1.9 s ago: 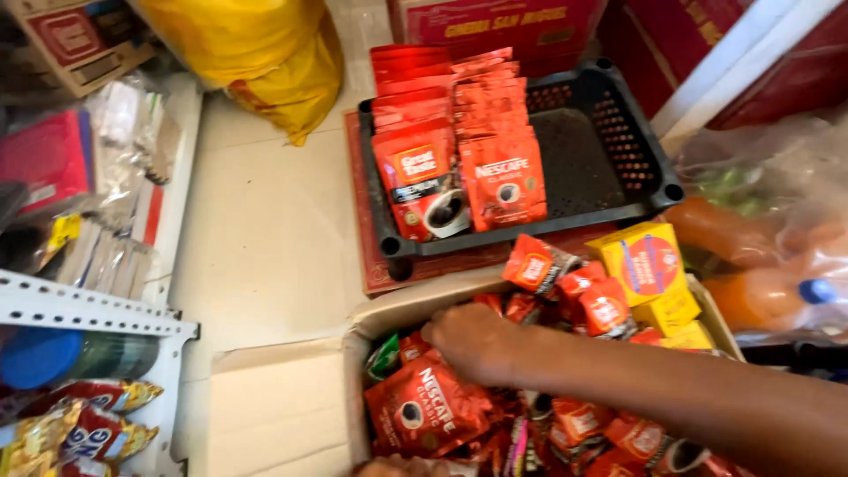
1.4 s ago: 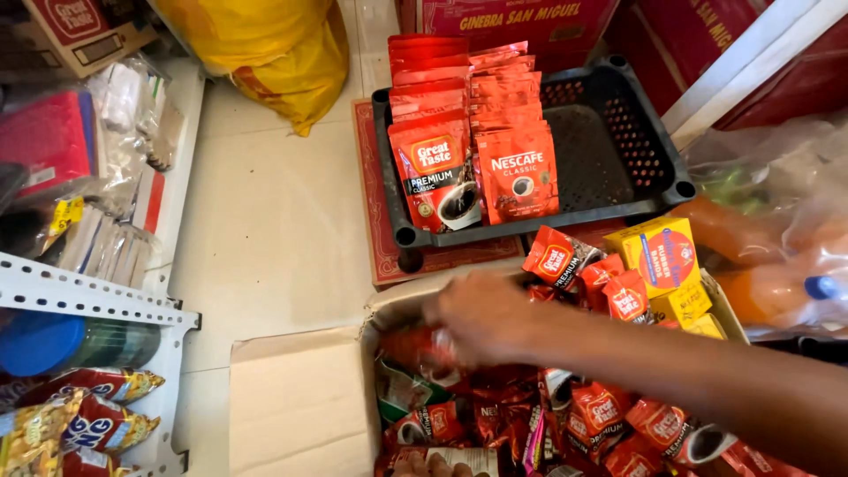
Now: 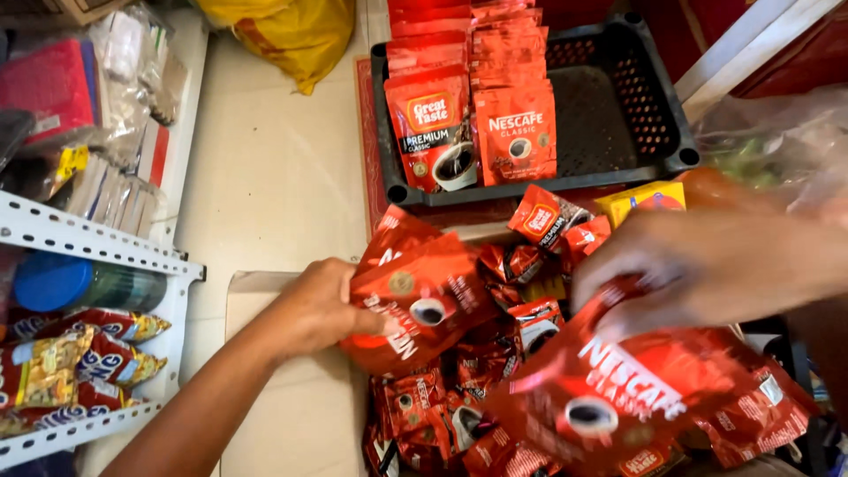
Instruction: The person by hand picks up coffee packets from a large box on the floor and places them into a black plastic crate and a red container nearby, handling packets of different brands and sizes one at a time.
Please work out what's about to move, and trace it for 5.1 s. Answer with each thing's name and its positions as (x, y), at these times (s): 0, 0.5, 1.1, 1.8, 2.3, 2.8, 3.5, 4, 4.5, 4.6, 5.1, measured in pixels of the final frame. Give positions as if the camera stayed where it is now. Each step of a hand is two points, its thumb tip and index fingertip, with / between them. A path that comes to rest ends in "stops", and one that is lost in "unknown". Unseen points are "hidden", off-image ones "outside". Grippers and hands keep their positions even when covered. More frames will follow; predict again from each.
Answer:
large red Nescafe Classic pouch: (610, 391) (559, 385) (559, 385) (559, 385) (559, 385) hidden hidden hidden hidden hidden hidden
red Nescafe Classic packet: (421, 305) (482, 274) (414, 303) (409, 290) (449, 148) (471, 104) (592, 1) (567, 41) (519, 70) (519, 72) (524, 64)
left hand: (385, 326)/(386, 304) (461, 299)/(469, 262) (394, 333)/(402, 302) (396, 317)/(396, 284) (414, 205)/(411, 192) (482, 159)/(476, 139) (602, 68)/(591, 26) (535, 53)/(532, 53) (517, 107)/(498, 92) (524, 110)/(501, 86) (543, 114)/(521, 77)
right hand: (611, 325)/(593, 316) (602, 328)/(574, 295) (481, 303)/(481, 260) (454, 258)/(450, 225) (518, 161)/(504, 125) (555, 127)/(546, 102) (663, 21)/(643, 31) (612, 50)/(608, 54) (551, 87)/(551, 87) (547, 90)/(549, 92) (555, 87)/(556, 75)

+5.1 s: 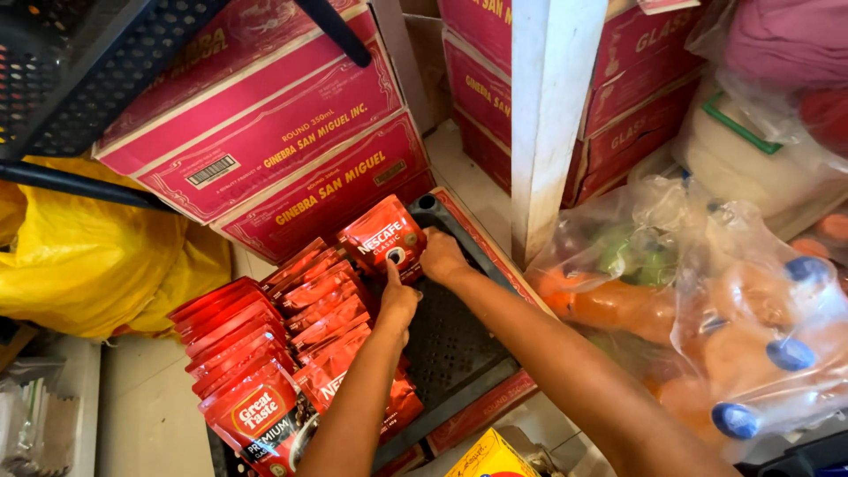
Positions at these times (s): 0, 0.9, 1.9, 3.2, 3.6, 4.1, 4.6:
left hand: (419, 293)/(385, 260) (369, 337)/(379, 306) outside outside outside outside outside
right hand: (427, 248)/(424, 234) (417, 310)/(396, 284) outside outside outside outside outside

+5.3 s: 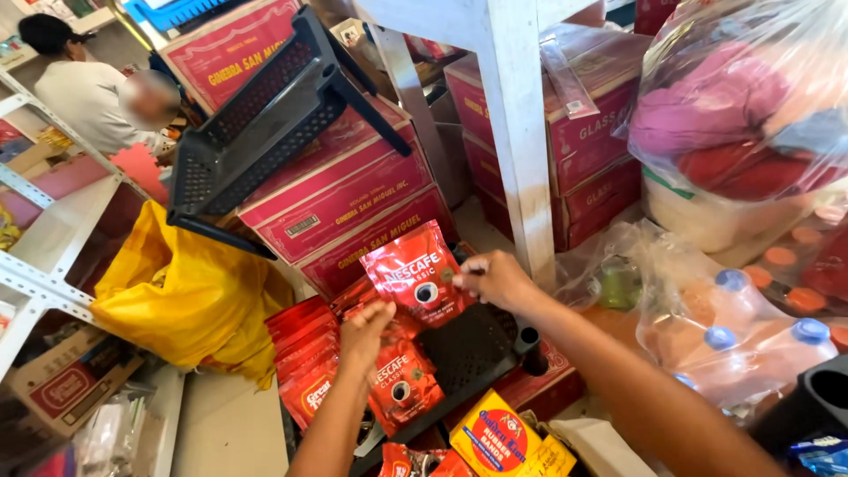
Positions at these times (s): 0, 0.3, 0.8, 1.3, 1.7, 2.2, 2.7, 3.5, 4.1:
left hand: (391, 309)/(397, 307) (402, 289)/(401, 286) (421, 289)/(425, 296) (433, 292)/(434, 294) (437, 301)/(439, 299) (414, 302)/(423, 295) (368, 469)/(374, 474) outside outside
right hand: (455, 280)/(459, 284) (460, 263)/(462, 260) (459, 269)/(463, 272) (453, 280)/(459, 267) (458, 288)/(456, 264) (440, 282)/(430, 266) (381, 458)/(366, 444) outside outside/(368, 438)

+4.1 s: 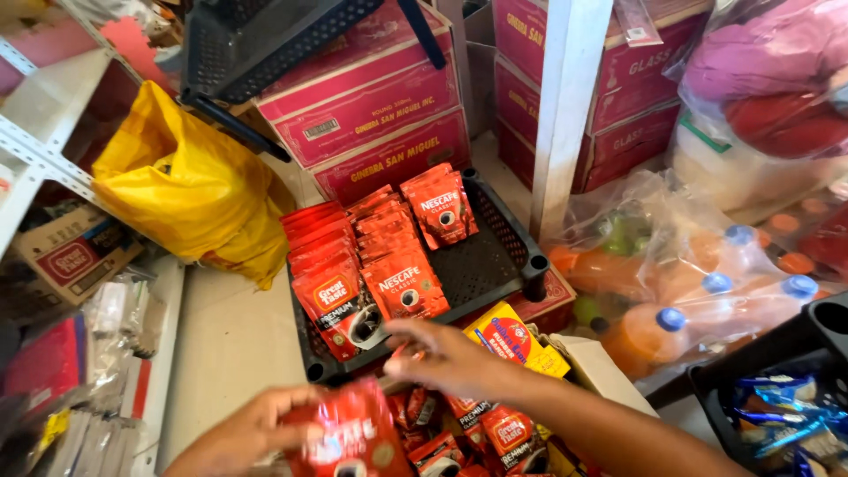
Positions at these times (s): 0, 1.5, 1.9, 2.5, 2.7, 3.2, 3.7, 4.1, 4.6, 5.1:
red Nescafe Classic packet with white sticker: (347, 439) (425, 289) (439, 260) (449, 205) (449, 213) stops
red Nescafe Classic packet: hidden hidden hidden hidden hidden hidden hidden hidden (333, 451) outside
left hand: (322, 442)/(337, 424) (394, 301)/(413, 300) (409, 280)/(406, 283) (419, 222)/(423, 225) (419, 226)/(419, 230) (443, 223)/(449, 226) (452, 227)/(456, 230) (452, 220)/(458, 225) (392, 348)/(398, 354) (348, 467)/(341, 469)
right hand: (392, 368)/(384, 327) (457, 280)/(451, 298) (471, 253)/(471, 254) (475, 196)/(475, 198) (474, 203)/(473, 207) (470, 217)/(474, 212) (472, 219)/(480, 205) (458, 225)/(451, 216) (400, 346)/(396, 341) (380, 449)/(377, 438)

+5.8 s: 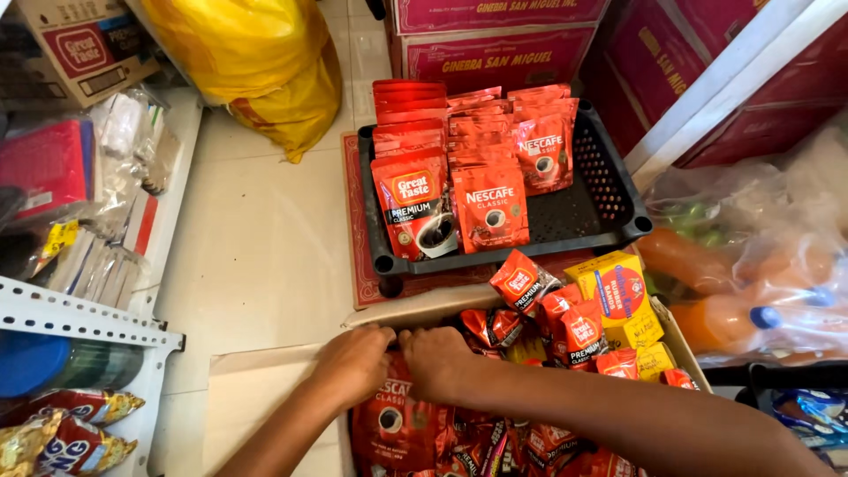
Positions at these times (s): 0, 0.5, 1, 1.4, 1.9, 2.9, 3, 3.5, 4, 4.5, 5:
red Nescafe Classic packet: (394, 411) (455, 336) (577, 258) (599, 231) (621, 141) (537, 158) (533, 161) (526, 160) (517, 163) (537, 156) (541, 161)
left hand: (384, 360)/(388, 346) (364, 247)/(422, 274) (552, 298)/(545, 262) (578, 272)/(570, 241) (564, 170)/(561, 167) (517, 174)/(509, 180) (523, 178)/(512, 183) (543, 195)/(529, 194) (541, 198)/(531, 202) (556, 201)/(534, 187) (546, 196)/(535, 195)
right hand: (415, 410)/(416, 341) (474, 315)/(471, 295) (620, 220)/(609, 208) (621, 273)/(599, 247) (650, 171)/(629, 160) (571, 162)/(570, 164) (560, 169)/(562, 170) (552, 168)/(556, 164) (537, 170)/(534, 178) (570, 162)/(574, 165) (580, 175)/(583, 164)

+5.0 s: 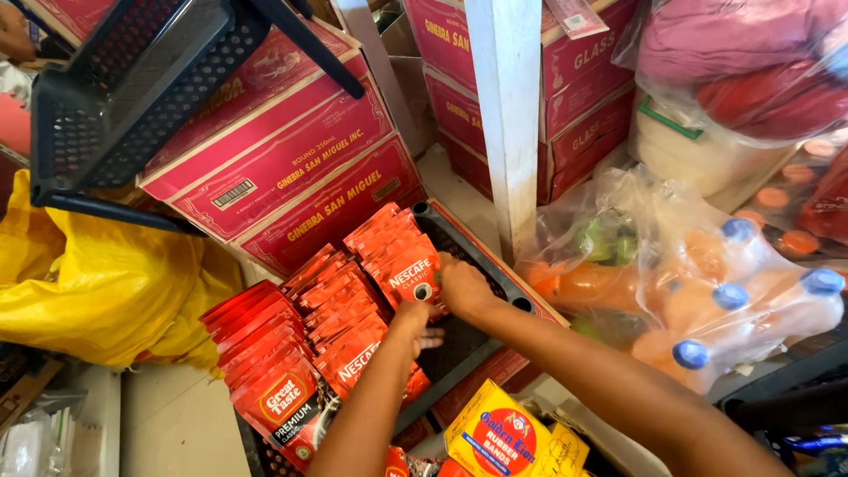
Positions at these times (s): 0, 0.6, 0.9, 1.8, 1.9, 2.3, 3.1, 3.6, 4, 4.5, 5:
red Nescafe Classic packet: hidden hidden outside outside outside outside outside outside outside (326, 354) (408, 286)
left hand: (436, 306)/(431, 303) (312, 355)/(325, 340) outside/(312, 476) outside outside outside outside outside outside (326, 342)/(327, 345) (382, 303)/(387, 305)
right hand: (448, 280)/(447, 266) (390, 293)/(383, 255) outside outside outside outside outside outside (319, 448)/(332, 442) (395, 283)/(399, 282) (435, 260)/(440, 265)

